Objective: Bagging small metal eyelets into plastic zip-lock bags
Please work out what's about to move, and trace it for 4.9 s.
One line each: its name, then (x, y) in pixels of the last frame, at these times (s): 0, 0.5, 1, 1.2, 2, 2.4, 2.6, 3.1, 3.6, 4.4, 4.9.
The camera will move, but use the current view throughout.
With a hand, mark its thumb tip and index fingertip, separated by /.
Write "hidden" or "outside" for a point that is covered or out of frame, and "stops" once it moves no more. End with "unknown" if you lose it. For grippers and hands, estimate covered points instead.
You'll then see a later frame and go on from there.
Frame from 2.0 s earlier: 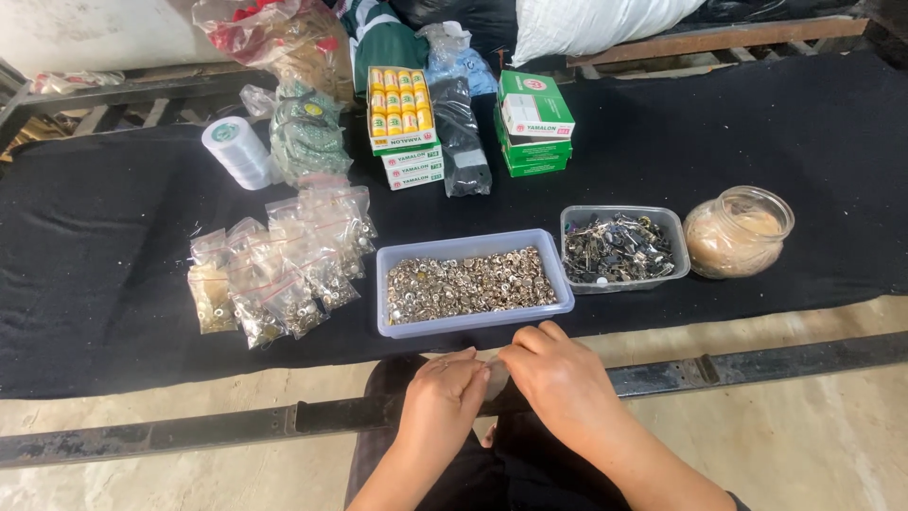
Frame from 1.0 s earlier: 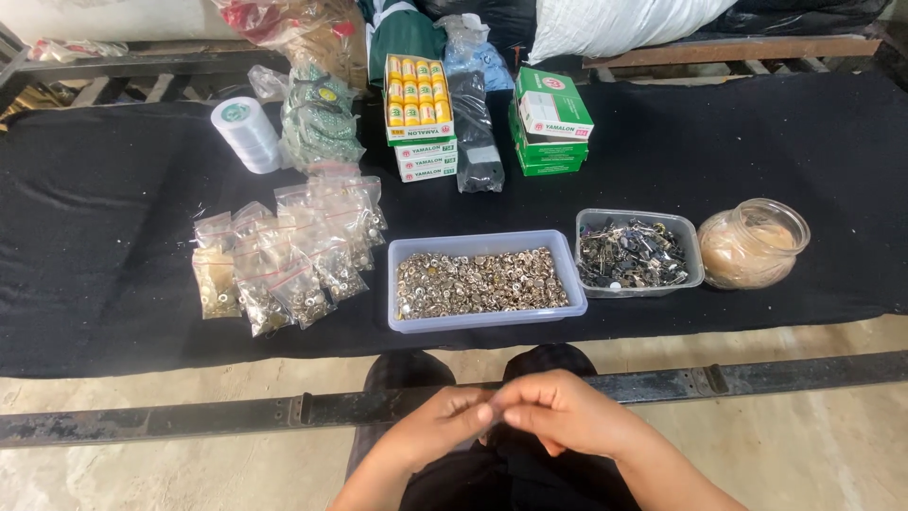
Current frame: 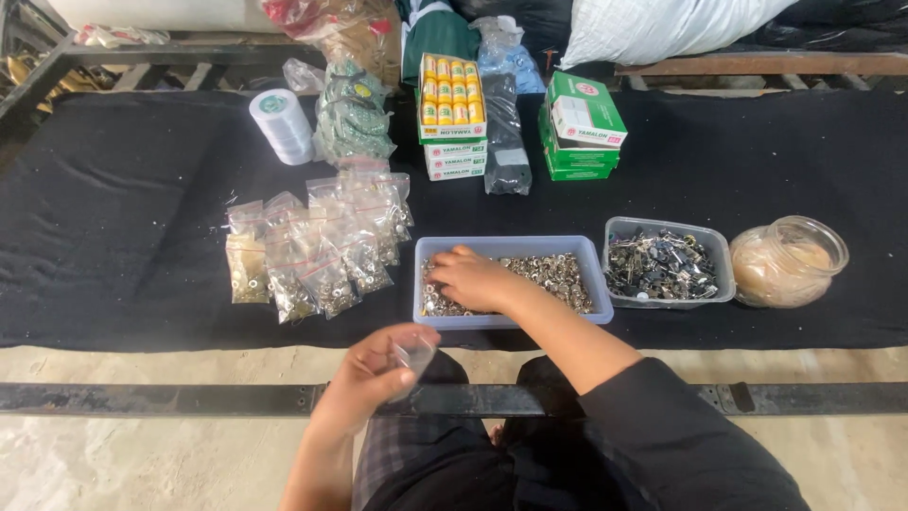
small clear zip-lock bag: (410, 358) (438, 246) (464, 261) (471, 264) stops
pinch of silver metal eyelets: hidden hidden (515, 282) (528, 272) (504, 251) (507, 243) (505, 246) (503, 246) hidden hidden hidden
left hand: (415, 373)/(429, 338) (450, 260)/(436, 226) (485, 271)/(470, 234) (488, 278)/(478, 243) (492, 284)/(480, 251) stops
right hand: (447, 293)/(429, 283) (519, 292)/(513, 286) (524, 292)/(509, 281) (525, 282)/(516, 270) (498, 252)/(492, 238) (504, 251)/(495, 237) (502, 253)/(493, 237) (500, 258)/(491, 242) (498, 257)/(487, 242) (511, 305)/(495, 285) (517, 289)/(502, 278)

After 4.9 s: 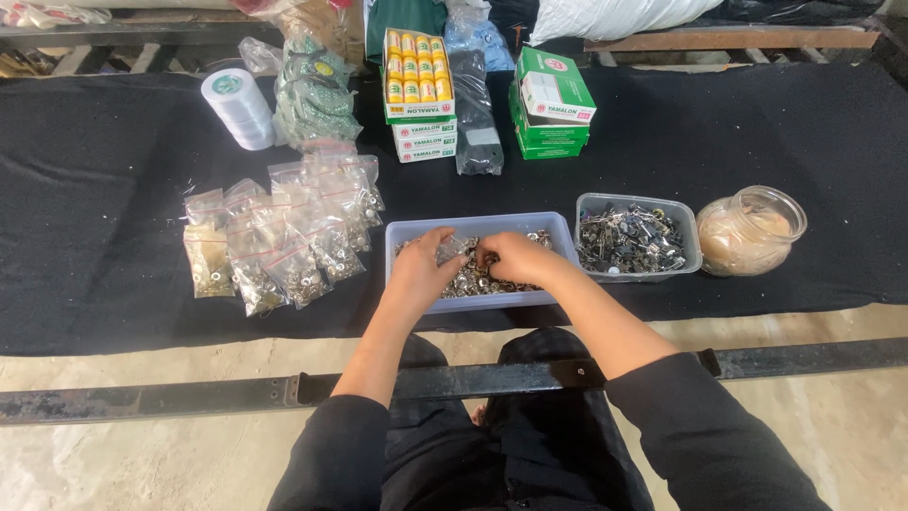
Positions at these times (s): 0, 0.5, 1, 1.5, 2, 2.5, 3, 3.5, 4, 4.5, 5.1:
pinch of silver metal eyelets: (488, 261) (502, 237) (490, 232) (474, 232) (469, 229) hidden hidden hidden hidden hidden hidden
pinch of silver metal eyelets: hidden hidden hidden hidden hidden hidden hidden hidden (486, 265) (497, 249) (466, 232)
right hand: (493, 270)/(478, 260) (498, 240)/(492, 226) (487, 231)/(478, 217) (472, 226)/(465, 216) (466, 224)/(459, 214) (467, 228)/(457, 219) (464, 229)/(449, 225) (481, 234)/(466, 232) (494, 281)/(479, 260) (496, 251)/(491, 236) (467, 227)/(459, 211)

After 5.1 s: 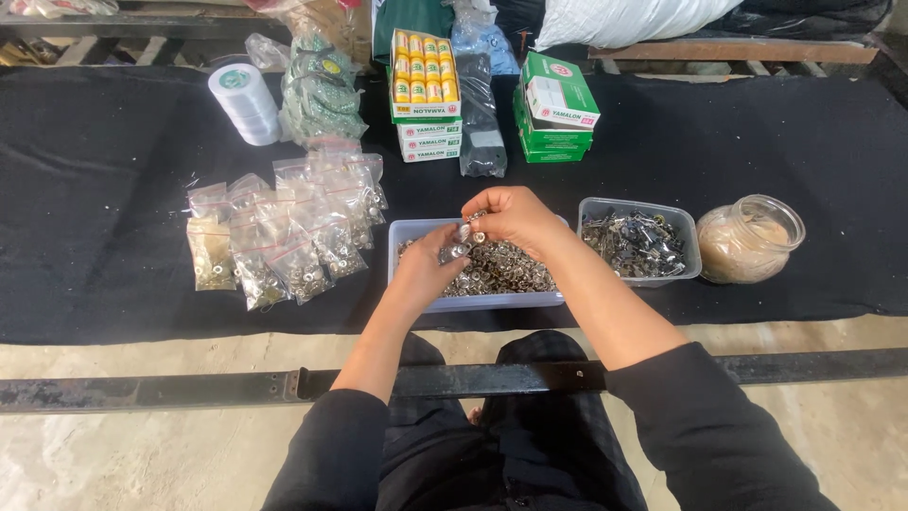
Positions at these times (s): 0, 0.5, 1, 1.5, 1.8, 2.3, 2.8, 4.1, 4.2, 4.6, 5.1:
small clear zip-lock bag: (454, 247) (453, 245) (455, 247) (457, 250) (469, 246) (465, 250) (464, 247) (476, 259) (477, 257) (476, 261) (469, 249)
left hand: (466, 264)/(457, 227) (464, 263)/(452, 224) (466, 265)/(458, 219) (467, 264)/(460, 216) (448, 232)/(447, 206) (479, 275)/(474, 263) (468, 270)/(470, 249) (468, 273)/(475, 246) (467, 270)/(473, 245) (467, 269)/(474, 246) (459, 260)/(464, 238)
right hand: (473, 226)/(465, 210) (471, 230)/(458, 218) (497, 248)/(472, 229) (485, 253)/(473, 256) (482, 240)/(484, 244) (477, 233)/(481, 235) (492, 246)/(484, 243) (489, 279)/(488, 261) (487, 281)/(484, 265) (490, 274)/(485, 261) (498, 258)/(491, 233)

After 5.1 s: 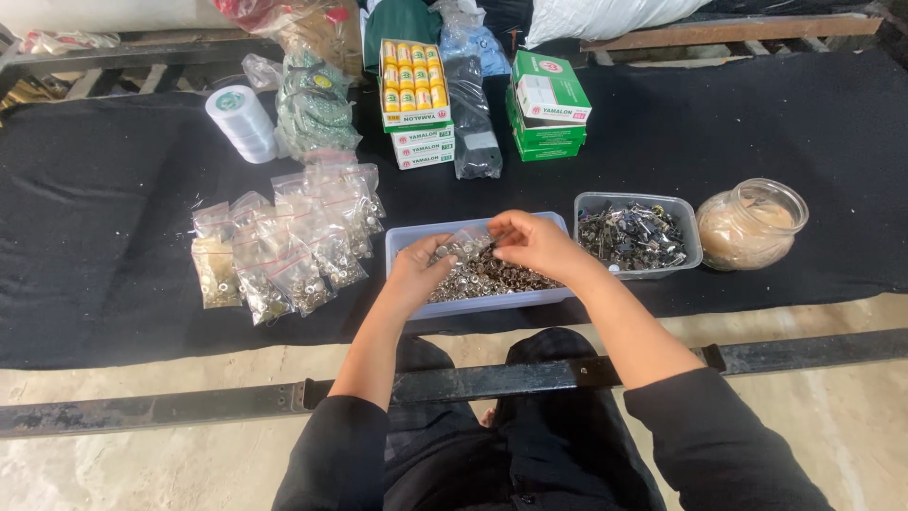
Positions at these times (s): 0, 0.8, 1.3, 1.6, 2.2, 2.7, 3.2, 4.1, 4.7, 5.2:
small clear zip-lock bag: (467, 251) (467, 260) (459, 264) (437, 256) (204, 314) (230, 270) stops
left hand: (454, 264)/(459, 242) (455, 254)/(466, 247) (452, 250)/(460, 244) (430, 239)/(437, 233) (202, 295)/(221, 298) (173, 293)/(148, 295) (220, 331)/(203, 301) (214, 297)/(195, 306) (254, 272)/(224, 286) (236, 293)/(212, 296)
right hand: (494, 259)/(486, 235) (483, 234)/(485, 241) (476, 234)/(472, 240) (496, 264)/(496, 234) (588, 312)/(587, 294) (586, 314)/(583, 295) (582, 309)/(579, 290) (584, 313)/(578, 296) (578, 314)/(571, 295) (605, 309)/(599, 295)

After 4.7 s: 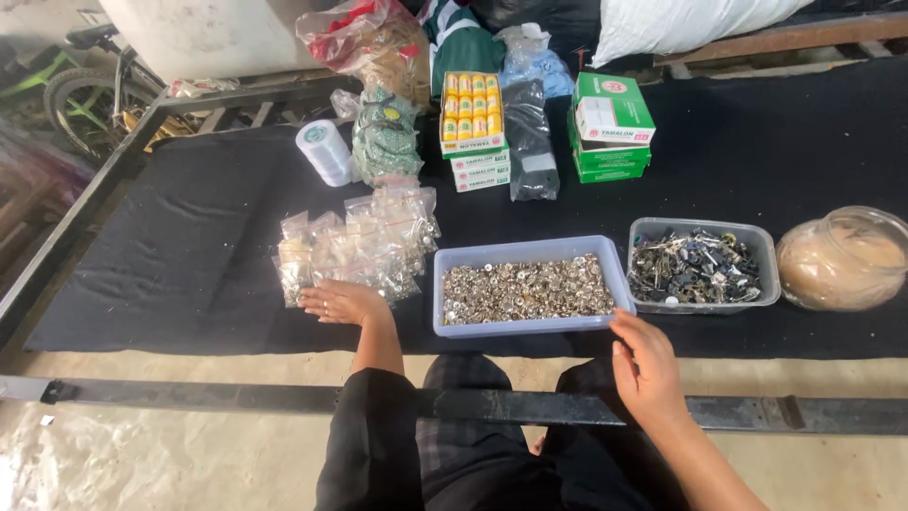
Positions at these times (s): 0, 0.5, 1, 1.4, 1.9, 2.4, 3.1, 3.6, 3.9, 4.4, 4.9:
small clear zip-lock bag: hidden hidden hidden hidden outside (600, 332) (545, 356) (533, 445) (497, 473) (495, 425) (470, 257)
left hand: (322, 282)/(299, 293) (309, 299)/(290, 300) (379, 319)/(345, 294) (398, 325)/(367, 297) (402, 326)/(370, 297) (558, 353)/(529, 281) (535, 356)/(549, 344) (539, 439)/(555, 417) (529, 480)/(530, 475) (517, 437)/(514, 421) (482, 269)/(475, 250)
right hand: (620, 346)/(612, 325) (645, 343)/(640, 328) (887, 239)/(875, 240) (860, 224)/(855, 235) outside (638, 309)/(646, 318) (565, 373)/(552, 345) (540, 468)/(553, 467) (536, 491)/(535, 490) (521, 439)/(527, 441) (550, 314)/(539, 273)

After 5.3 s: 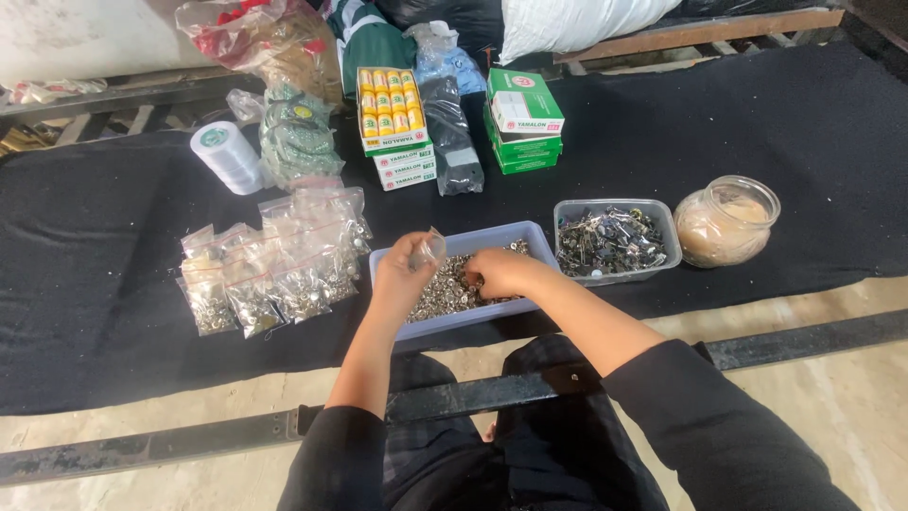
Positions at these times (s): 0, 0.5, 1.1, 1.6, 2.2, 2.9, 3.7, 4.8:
small clear zip-lock bag: (428, 253) (442, 262) (447, 258) (434, 273) (435, 284) (436, 280) (437, 267) (438, 261)
pinch of silver metal eyelets: hidden hidden hidden hidden hidden hidden (486, 268) (456, 238)
left hand: (438, 267)/(433, 240) (443, 273)/(440, 251) (450, 276)/(448, 252) (448, 275)/(438, 234) (457, 286)/(452, 254) (453, 301)/(453, 278) (450, 288)/(444, 250) (451, 282)/(441, 249)
right hand: (484, 293)/(470, 285) (455, 251)/(458, 251) (479, 292)/(468, 268) (484, 282)/(476, 277) (453, 269)/(448, 271) (446, 287)/(441, 296) (487, 282)/(480, 274) (457, 239)/(445, 229)

